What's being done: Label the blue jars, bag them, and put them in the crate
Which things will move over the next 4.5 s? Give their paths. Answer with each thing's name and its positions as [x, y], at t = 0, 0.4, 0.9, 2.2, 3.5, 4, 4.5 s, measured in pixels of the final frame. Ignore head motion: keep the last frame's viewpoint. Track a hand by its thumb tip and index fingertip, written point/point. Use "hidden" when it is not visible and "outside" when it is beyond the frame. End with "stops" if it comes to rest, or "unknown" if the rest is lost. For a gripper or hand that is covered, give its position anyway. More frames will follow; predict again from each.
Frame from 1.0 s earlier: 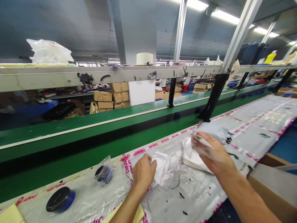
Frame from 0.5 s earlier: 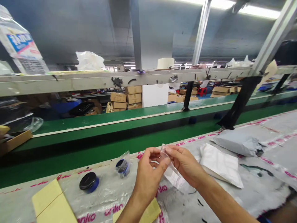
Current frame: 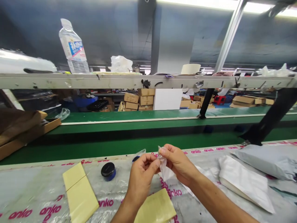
clear plastic bag: [164, 166] [146, 164] [136, 169] [132, 173] [111, 188] [109, 186] [109, 183]
left hand: [161, 160]/[158, 164] [141, 161]/[140, 165] [133, 162]/[128, 163] [126, 173]/[122, 159] [118, 169]/[118, 171] [111, 172]/[112, 173] [105, 173]/[103, 180]
right hand: [159, 149]/[165, 154] [144, 152]/[147, 166] [130, 165]/[137, 166] [129, 158]/[133, 163] [114, 167]/[119, 174] [114, 165]/[120, 175] [112, 168]/[120, 174]

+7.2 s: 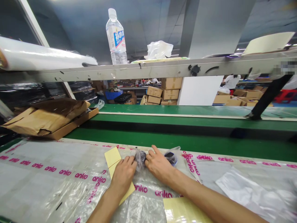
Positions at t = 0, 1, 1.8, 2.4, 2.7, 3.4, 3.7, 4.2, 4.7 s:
clear plastic bag: [140, 159] [139, 152] [141, 156] [139, 154] [142, 155] [144, 155] [143, 160] [142, 158] [149, 158]
blue jar with black lid: [141, 159] [141, 152] [144, 157] [151, 154] [146, 157] [150, 156] [150, 161] [152, 160] [155, 158]
bagged blue jar: [171, 159] [171, 159] [171, 159] [171, 159] [170, 160] [165, 162] [164, 162] [166, 161] [163, 163]
left hand: [130, 166]/[135, 168] [133, 160]/[136, 162] [132, 152]/[133, 152] [138, 167]/[134, 145] [143, 155]/[144, 149] [142, 159]/[140, 160] [140, 155]/[138, 156] [144, 162]/[138, 146] [152, 157]/[150, 150]
right hand: [147, 164]/[148, 164] [148, 158]/[148, 160] [151, 146]/[148, 145] [146, 156]/[145, 156] [169, 159]/[165, 148] [163, 154]/[161, 156] [160, 158]/[158, 154] [166, 164]/[163, 149] [166, 158]/[164, 161]

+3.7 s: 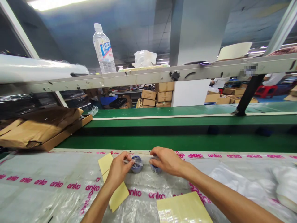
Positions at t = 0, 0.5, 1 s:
clear plastic bag: [136, 164] [135, 162] [142, 161]
left hand: [133, 159]/[131, 161] [137, 166]/[131, 151] [146, 161]/[144, 153]
right hand: [151, 160]/[151, 157] [157, 166]/[155, 152] [158, 160]/[156, 163]

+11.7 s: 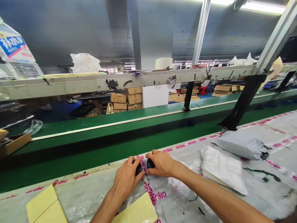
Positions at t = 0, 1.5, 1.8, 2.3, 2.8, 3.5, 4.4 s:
blue jar with black lid: [150, 164] [151, 164] [152, 163] [149, 172] [151, 169] stops
yellow label sheet: [138, 211] [138, 211] [138, 211] [138, 211] [142, 215] outside outside
left hand: [140, 171]/[141, 161] [136, 178]/[134, 167] [135, 178]/[134, 166] [135, 180]/[137, 165] [140, 213]/[141, 192] [148, 203]/[146, 204] [144, 210]/[142, 222]
right hand: [147, 172]/[149, 160] [151, 172]/[150, 162] [152, 172]/[151, 161] [157, 173]/[145, 173] [154, 213]/[149, 191] [153, 197]/[148, 186] [156, 203]/[153, 207]

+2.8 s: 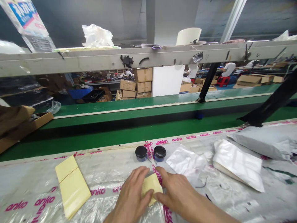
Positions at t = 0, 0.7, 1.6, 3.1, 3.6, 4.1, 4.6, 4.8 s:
blue jar with black lid: [160, 154] [160, 154] [160, 154] [160, 154] [165, 154] [164, 151] stops
yellow label sheet: [149, 189] [149, 195] [151, 201] [147, 188] stops
left hand: [148, 187]/[149, 170] [156, 181]/[153, 181] [152, 186]/[149, 195] [157, 160]/[159, 141] [162, 159]/[169, 146] [164, 158]/[165, 142] stops
right hand: [161, 190]/[157, 171] [162, 176]/[157, 166] [164, 182]/[161, 185] [175, 158]/[176, 162] [175, 151]/[175, 155] [176, 149]/[176, 153] [174, 149]/[174, 153] [174, 150]/[173, 153]

